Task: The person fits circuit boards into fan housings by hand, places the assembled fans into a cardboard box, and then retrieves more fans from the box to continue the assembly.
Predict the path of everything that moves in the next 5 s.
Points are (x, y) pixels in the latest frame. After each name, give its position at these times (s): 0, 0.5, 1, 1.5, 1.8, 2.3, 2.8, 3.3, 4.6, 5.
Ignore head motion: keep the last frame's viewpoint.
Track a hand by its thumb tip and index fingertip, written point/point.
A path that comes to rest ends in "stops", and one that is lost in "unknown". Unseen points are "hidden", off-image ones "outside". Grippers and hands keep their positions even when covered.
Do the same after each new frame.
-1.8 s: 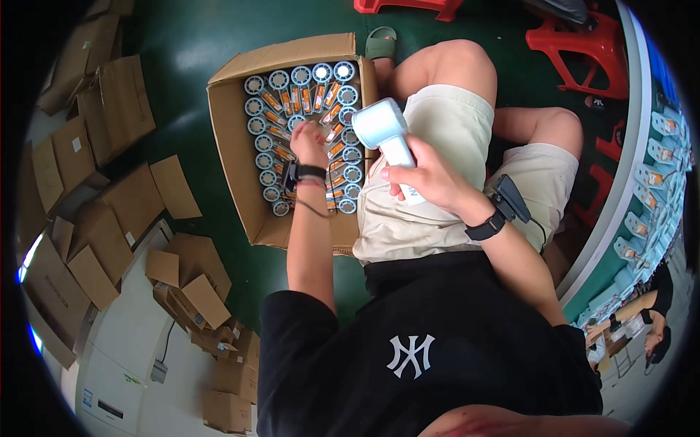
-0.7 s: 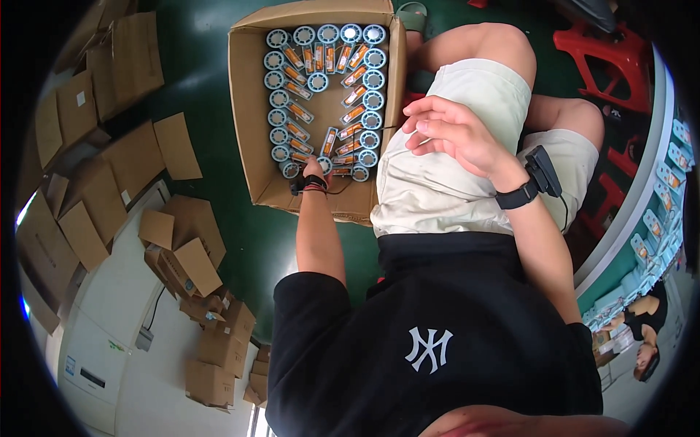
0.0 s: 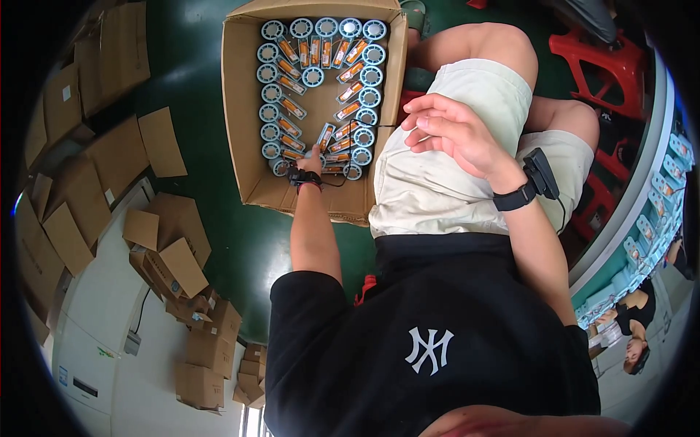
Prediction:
light blue handheld fan: hidden hidden hidden hidden hidden hidden hidden (627, 246) (599, 297) (496, 208)
light blue handheld fan: hidden hidden hidden hidden hidden hidden hidden (640, 224) (594, 236) (485, 152)
left hand: (316, 146)/(300, 159) (317, 148)/(308, 156) (317, 141)/(306, 141) (321, 153)/(308, 144) (322, 156)/(311, 148) (325, 150)/(315, 137) (320, 144)/(318, 133) (615, 174)/(632, 162) (507, 225)/(529, 211) (429, 193)/(442, 176)

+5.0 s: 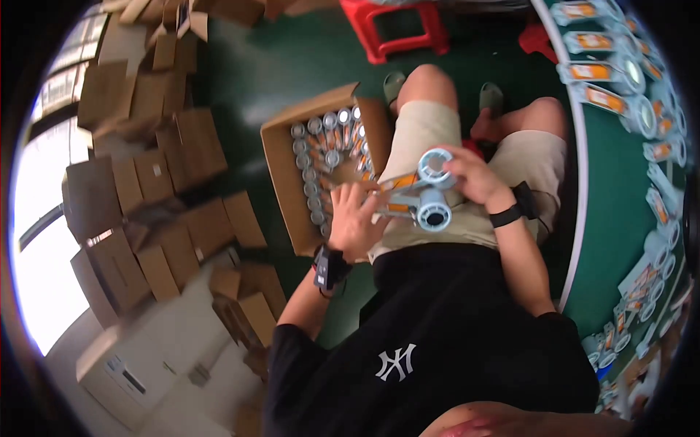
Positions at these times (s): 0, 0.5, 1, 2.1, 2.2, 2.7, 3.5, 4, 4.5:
light blue handheld fan: (418, 210) (331, 198) hidden (344, 191) (345, 191) (348, 193) stops
light blue handheld fan: (420, 175) (460, 159) (413, 155) (421, 155) (434, 160) (465, 162) stops
left hand: (388, 220)/(385, 203) (340, 209)/(334, 212) (350, 208)/(352, 196) (343, 190)/(344, 183) (347, 195)/(344, 187) (350, 216)/(351, 205) (350, 212)/(347, 202) stops
right hand: (444, 166)/(423, 157) (482, 128)/(443, 136) (445, 130)/(421, 140) (469, 134)/(441, 137) (477, 132)/(442, 137) (485, 126)/(446, 136) stops

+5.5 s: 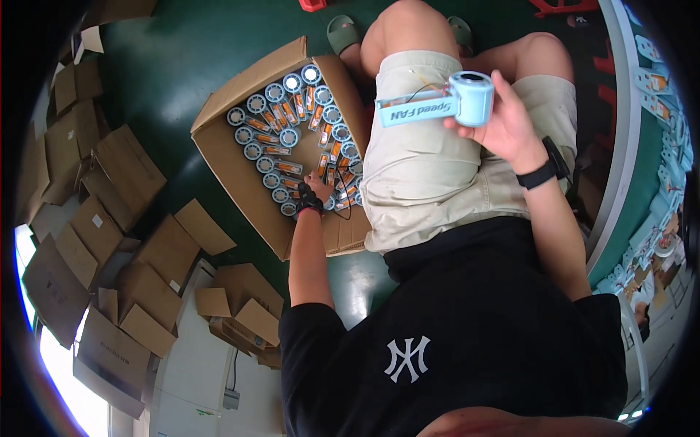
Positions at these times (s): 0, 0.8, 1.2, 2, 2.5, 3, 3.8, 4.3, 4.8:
light blue handheld fan: (440, 104) (309, 147) (304, 144) (308, 150) (306, 149) (309, 148) (312, 140) (311, 140) (314, 145)
left hand: (325, 185)/(313, 171) (313, 148)/(305, 146) (313, 146)/(304, 150) (328, 167)/(323, 155) (315, 153)/(299, 153) (308, 161)/(296, 156) (318, 155)/(304, 142) (314, 151)/(306, 144) (289, 140)/(280, 139)
right hand: (499, 71)/(445, 82) (380, 207)/(369, 189) (372, 193)/(368, 180) (371, 185)/(364, 176) (373, 182)/(366, 175) (371, 178)/(363, 172) (371, 168)/(363, 166) (371, 162)/(362, 162) (360, 129)/(351, 135)

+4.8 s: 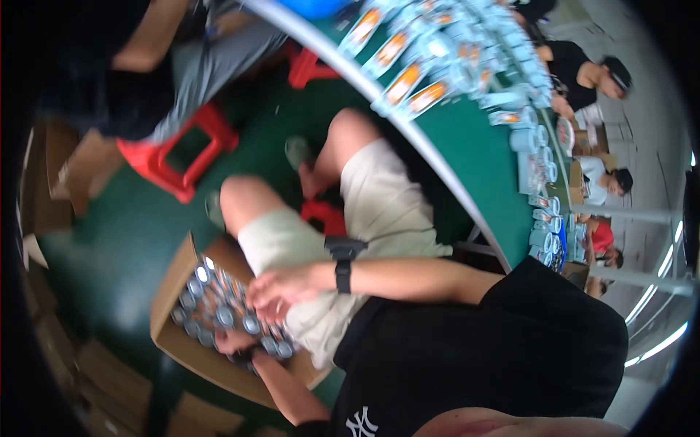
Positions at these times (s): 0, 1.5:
left hand: (226, 322)/(219, 325) (255, 340)/(255, 348)
right hand: (253, 304)/(252, 309) (268, 257)/(257, 276)

